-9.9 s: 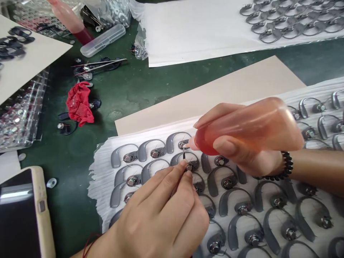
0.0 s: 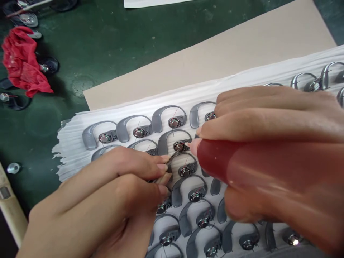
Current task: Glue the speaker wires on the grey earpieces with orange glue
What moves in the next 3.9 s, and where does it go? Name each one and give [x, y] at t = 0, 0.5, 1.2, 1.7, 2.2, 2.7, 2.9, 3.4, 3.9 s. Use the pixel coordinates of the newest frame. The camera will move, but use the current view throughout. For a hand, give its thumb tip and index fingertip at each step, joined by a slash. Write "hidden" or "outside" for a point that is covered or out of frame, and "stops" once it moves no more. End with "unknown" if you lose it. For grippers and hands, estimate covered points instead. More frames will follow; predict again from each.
orange glue squeeze bottle: hidden hidden hidden hidden hidden hidden hidden [244, 204] [240, 185]
metal tweezers: [168, 166] [110, 226] [88, 232] [85, 229] [68, 197] [74, 194] [89, 190] [101, 183] [101, 176]
left hand: [153, 178]/[168, 202] [153, 183]/[156, 207] [151, 173]/[152, 204] [148, 172]/[150, 206] [149, 159]/[144, 185] [151, 161]/[144, 186] [146, 163]/[137, 192] [146, 161]/[135, 184] [148, 159]/[133, 181]

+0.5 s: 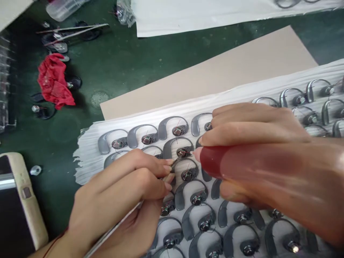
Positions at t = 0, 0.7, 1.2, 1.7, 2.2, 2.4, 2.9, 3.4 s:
orange glue squeeze bottle: [269, 179] [266, 173] [267, 168] hidden [254, 213] [251, 206] [237, 198] [233, 182]
metal tweezers: [128, 215] [111, 219] [110, 215] [97, 190] [100, 188] [111, 185] [118, 181] [119, 175]
left hand: [161, 183]/[164, 202] [159, 173]/[161, 199] [157, 172]/[160, 200] [157, 162]/[154, 183] [159, 163]/[154, 184] [155, 164]/[149, 188] [155, 163]/[145, 183] [157, 161]/[144, 180]
right hand: [218, 184]/[208, 154] [208, 190]/[215, 159] [207, 186]/[211, 156] unknown

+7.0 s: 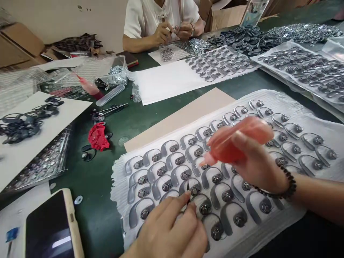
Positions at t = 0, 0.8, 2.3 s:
orange glue squeeze bottle: [236, 142] [218, 180] [224, 181]
right hand: [230, 134]/[219, 150] [199, 202]/[195, 169] [202, 193]/[198, 170]

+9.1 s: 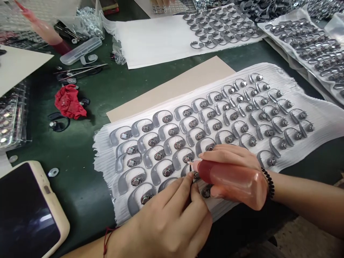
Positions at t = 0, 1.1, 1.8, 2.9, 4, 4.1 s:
orange glue squeeze bottle: [231, 181] [231, 178] [240, 178] [238, 174] [244, 175] [239, 176]
metal tweezers: [190, 190] [187, 182] [188, 183] [182, 225] [154, 190] [154, 189]
left hand: [203, 211]/[201, 207] [199, 206]/[199, 203] [200, 202]/[199, 201] [190, 192]/[193, 198] [172, 169]/[181, 184] [171, 170]/[181, 184]
right hand: [209, 204]/[202, 166] [212, 193]/[198, 160] [220, 189]/[207, 159] [215, 182]/[207, 159] [221, 186]/[211, 159] [219, 188]/[209, 159]

